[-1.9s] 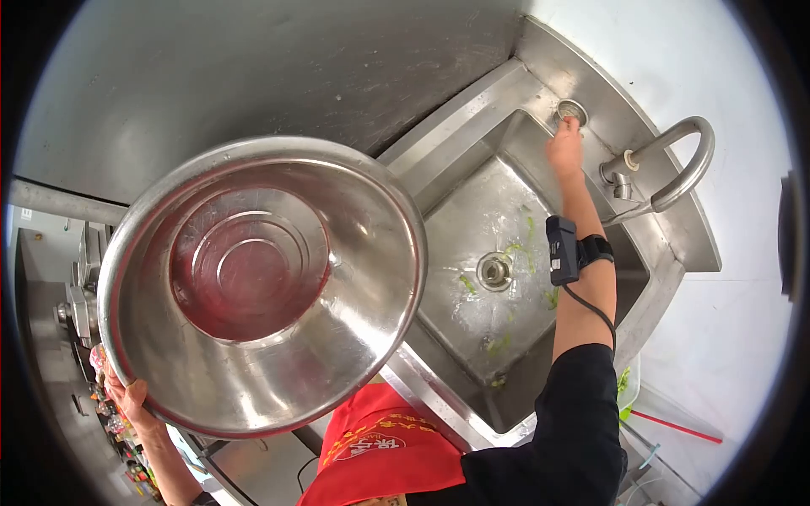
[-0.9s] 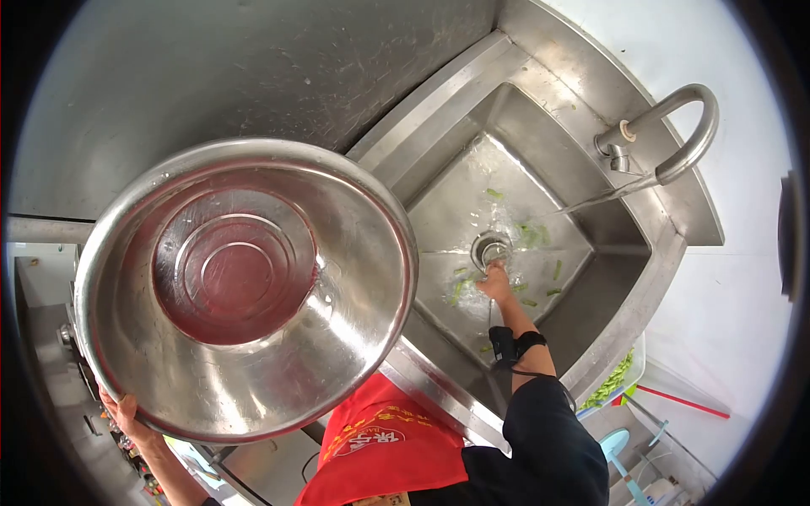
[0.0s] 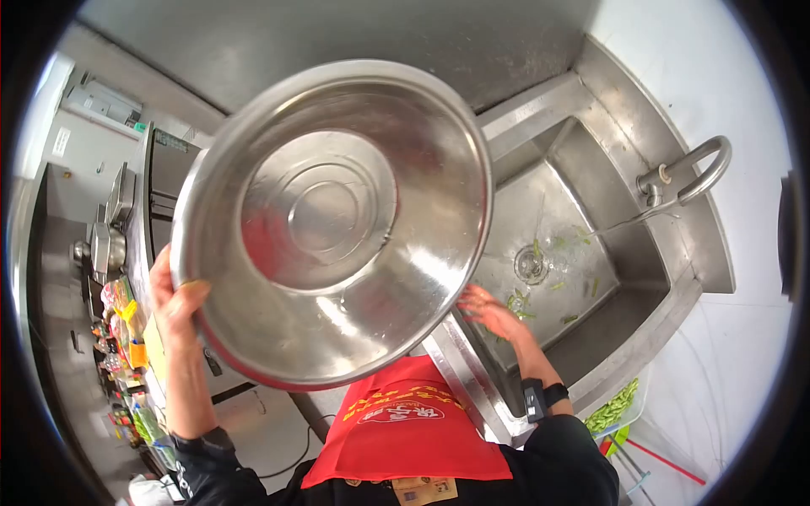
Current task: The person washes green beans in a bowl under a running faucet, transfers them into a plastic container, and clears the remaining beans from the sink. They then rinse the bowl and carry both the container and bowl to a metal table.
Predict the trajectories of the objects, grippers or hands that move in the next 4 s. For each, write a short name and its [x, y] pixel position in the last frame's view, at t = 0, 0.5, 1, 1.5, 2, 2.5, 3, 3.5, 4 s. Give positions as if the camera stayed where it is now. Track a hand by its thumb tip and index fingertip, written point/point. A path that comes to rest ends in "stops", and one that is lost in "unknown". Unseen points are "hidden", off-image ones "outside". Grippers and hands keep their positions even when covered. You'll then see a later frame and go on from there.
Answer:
large stainless steel bowl: [332, 223] [387, 334] [254, 374] [219, 485] outside hidden hidden hidden hidden
left hand: [202, 287]/[198, 245] [251, 477]/[236, 477] [198, 439]/[183, 432] outside/[248, 503] outside unknown
right hand: [477, 309]/[465, 289] [462, 342]/[453, 315] [414, 354]/[417, 321] [275, 442]/[288, 415] [277, 416]/[278, 401] unknown

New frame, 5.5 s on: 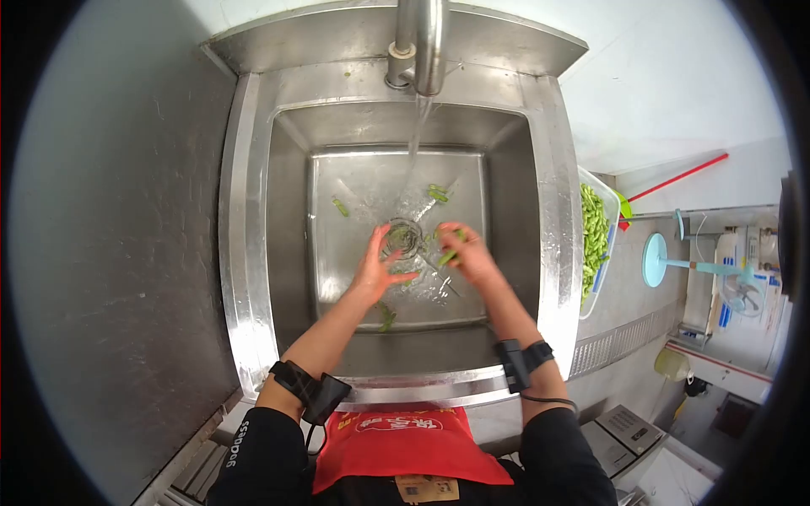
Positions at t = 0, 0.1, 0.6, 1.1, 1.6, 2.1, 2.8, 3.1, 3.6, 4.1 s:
handful of green bean pods: [452, 247] [490, 240] hidden hidden hidden hidden hidden hidden hidden hidden
handful of green bean pods: [437, 194] [437, 194] [437, 194] [437, 194] [420, 242] [402, 219] [409, 258] [399, 251] [579, 208] hidden
left hand: [380, 232]/[384, 230] [380, 246]/[377, 240] [395, 337]/[395, 326] [393, 268]/[388, 245] [352, 275]/[340, 267] [360, 326]/[358, 323] [380, 267]/[381, 261] [382, 234]/[392, 234] [362, 226]/[376, 226] [343, 253]/[338, 249]
right hand: [447, 236]/[445, 228] [486, 225]/[485, 215] [633, 220]/[634, 216] [421, 218]/[427, 178] [412, 241]/[412, 238] [404, 227]/[397, 219] [400, 253]/[398, 253] [401, 246]/[397, 243] [578, 203]/[574, 198] [522, 202]/[514, 201]

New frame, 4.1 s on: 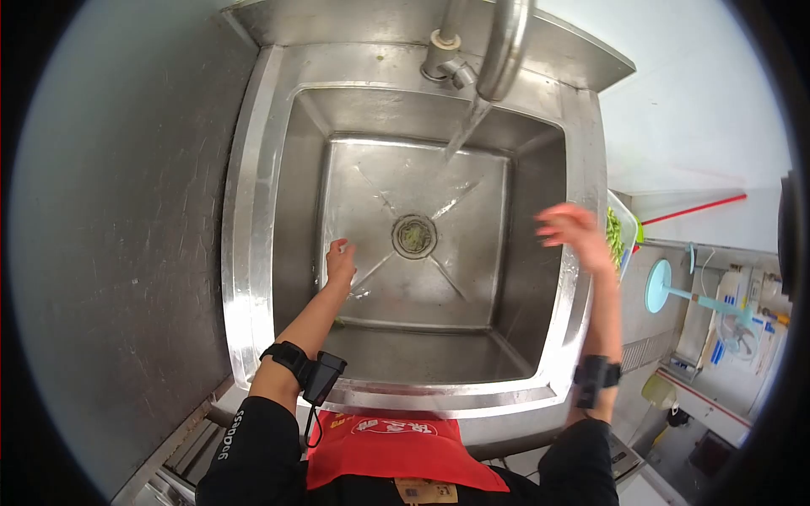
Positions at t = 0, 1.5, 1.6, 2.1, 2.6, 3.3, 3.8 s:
small bunch of green bean pods: [413, 235] [402, 274] [409, 276] [579, 258] hidden hidden hidden
metal faucet lever handle: [464, 77] [464, 77] [464, 77] [464, 77] [464, 77] [486, 61] [597, 107]
left hand: [354, 247]/[348, 241] [391, 270]/[391, 267] [397, 271]/[398, 268] [354, 284]/[355, 273] [535, 156]/[521, 126] [503, 56]/[481, 56] [612, 119]/[604, 108]
right hand: [553, 222]/[544, 219] [410, 265]/[400, 269] [409, 264]/[398, 264] [584, 258]/[581, 242] [632, 313]/[632, 303] [634, 358]/[631, 354] [646, 304]/[647, 293]

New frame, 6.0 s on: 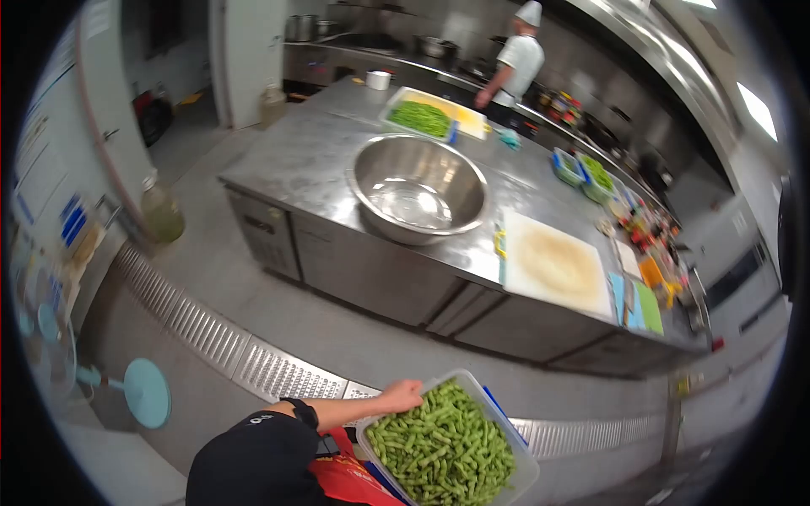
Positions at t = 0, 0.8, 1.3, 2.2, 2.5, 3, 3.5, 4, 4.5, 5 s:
large stainless steel bowl: [418, 190] [418, 190] [418, 190] [418, 190] [418, 190] [418, 190] [414, 195] [316, 138] [307, 120] [307, 120]
clear plastic container of green bean pods: hidden [227, 251] [258, 177] [312, 116] [338, 105] [353, 97] stops

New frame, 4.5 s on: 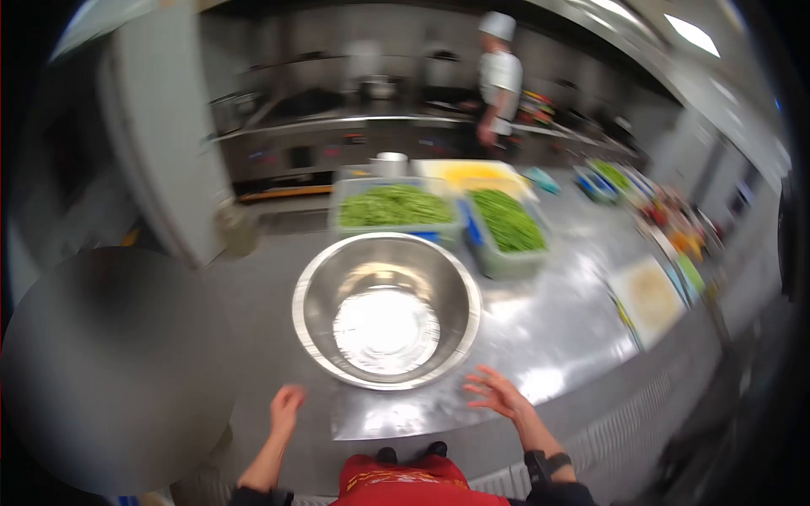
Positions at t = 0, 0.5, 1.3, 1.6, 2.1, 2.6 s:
left hand: [301, 396]/[302, 392] [448, 482]/[441, 477] [637, 383]/[634, 389] [690, 345]/[688, 349] [698, 297]/[696, 299] [700, 281]/[698, 282]
right hand: [489, 380]/[480, 372] [545, 488]/[535, 487] [642, 472]/[638, 473] [676, 444]/[671, 447] [720, 329]/[717, 330] [708, 279]/[708, 277]

